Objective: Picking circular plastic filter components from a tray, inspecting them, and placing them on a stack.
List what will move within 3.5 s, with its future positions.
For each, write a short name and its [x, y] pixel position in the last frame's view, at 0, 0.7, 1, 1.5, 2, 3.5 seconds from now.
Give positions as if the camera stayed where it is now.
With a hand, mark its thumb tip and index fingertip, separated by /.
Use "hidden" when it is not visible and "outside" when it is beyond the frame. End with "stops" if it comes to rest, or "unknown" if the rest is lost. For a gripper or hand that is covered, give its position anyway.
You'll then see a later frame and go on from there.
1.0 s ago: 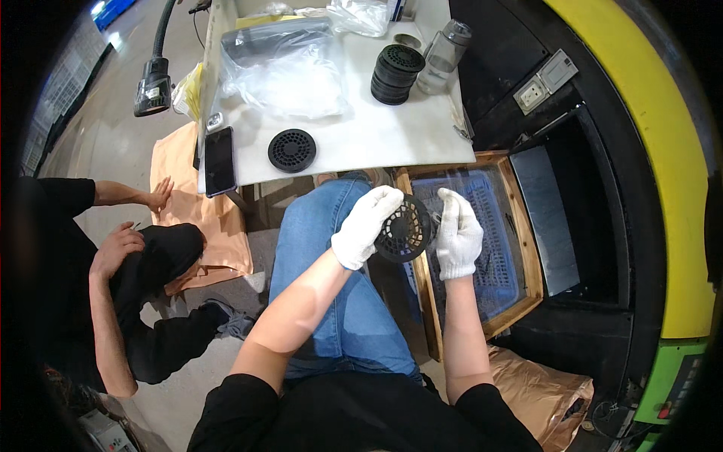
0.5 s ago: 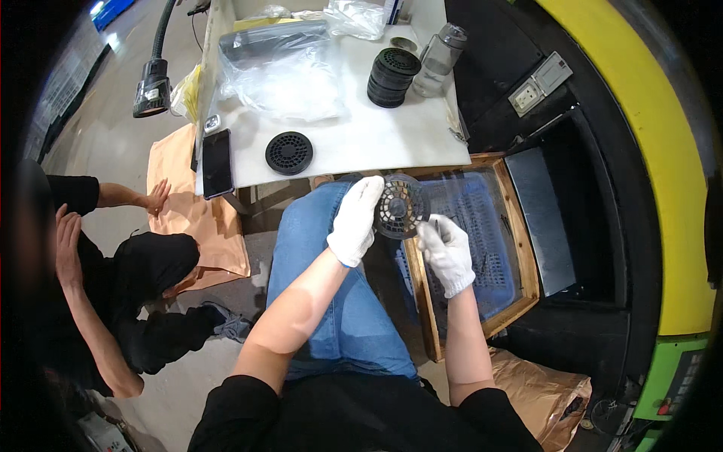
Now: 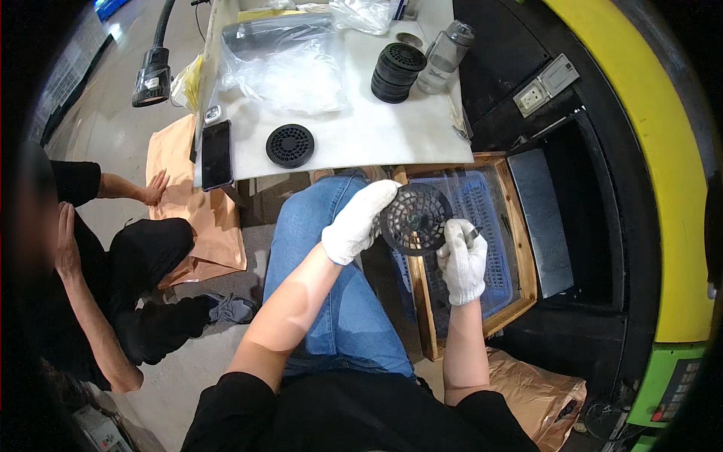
black round plastic filter: [416, 219] [406, 223] [404, 227] [505, 270] hidden hidden
small trimming knife: [472, 235] [461, 231] [459, 233] [511, 297] [538, 334] [467, 272]
left hand: [388, 185]/[406, 191] [392, 184]/[410, 198] [392, 185]/[410, 198] [388, 192]/[397, 202] [406, 212]/[407, 220] [417, 231]/[421, 237]
right hand: [447, 226]/[440, 227] [437, 223]/[431, 228] [437, 223]/[432, 231] [511, 285]/[502, 286] [535, 323]/[533, 320] [467, 283]/[470, 284]

